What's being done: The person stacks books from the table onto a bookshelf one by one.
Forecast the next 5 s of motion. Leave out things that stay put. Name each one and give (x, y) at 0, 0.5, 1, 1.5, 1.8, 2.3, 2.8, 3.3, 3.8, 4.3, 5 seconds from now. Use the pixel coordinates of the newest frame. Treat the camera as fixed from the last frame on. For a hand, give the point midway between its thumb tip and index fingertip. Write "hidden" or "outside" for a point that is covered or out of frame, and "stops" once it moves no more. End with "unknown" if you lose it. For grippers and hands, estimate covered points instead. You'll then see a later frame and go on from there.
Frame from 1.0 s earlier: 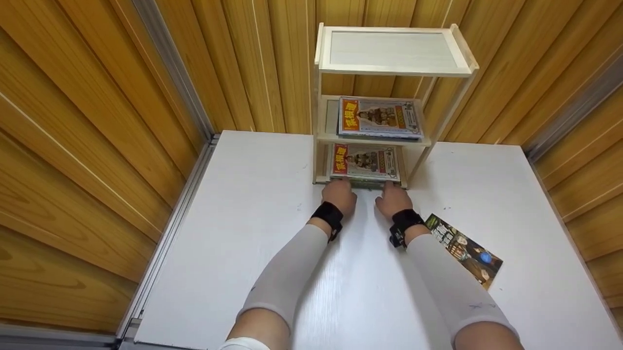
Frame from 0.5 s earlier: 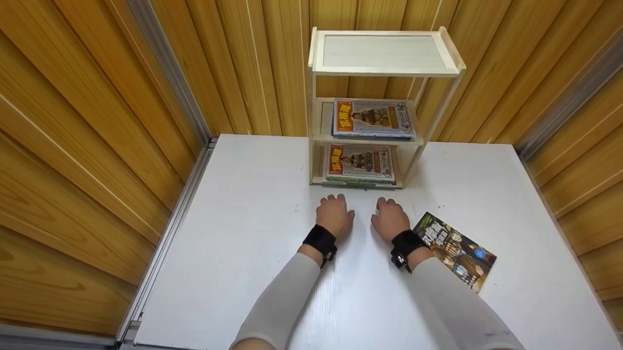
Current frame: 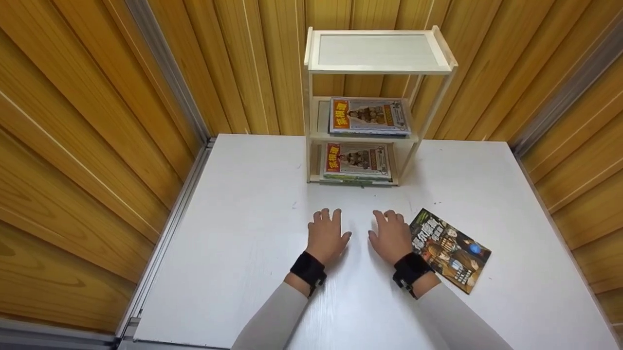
dark illustrated book with white title: (449, 250) (449, 250) (449, 250) (446, 249) (447, 249) (447, 249) (446, 243) (421, 220) (365, 210) (356, 218) (366, 202)
left hand: (349, 225) (349, 230) (388, 231) (416, 228) (422, 237) (424, 236) (421, 221) (387, 201) (337, 205) (328, 218) (336, 199)
right hand: (378, 225) (381, 233) (438, 243) (488, 266) (479, 262) (476, 263) (477, 260) (458, 232) (402, 217) (390, 224) (402, 205)

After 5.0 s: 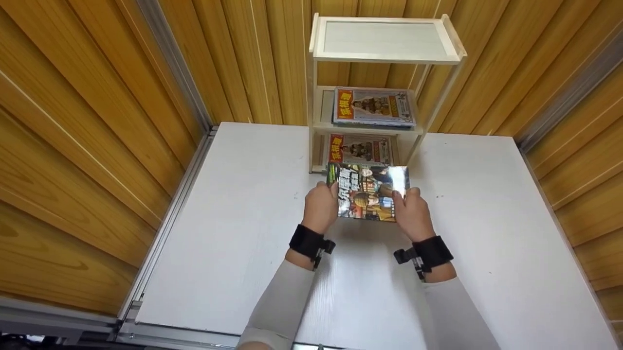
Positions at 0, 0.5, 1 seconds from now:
dark illustrated book with white title: (368, 193) (374, 128) hidden
left hand: (338, 190) (342, 130) unknown
right hand: (405, 197) (411, 133) unknown

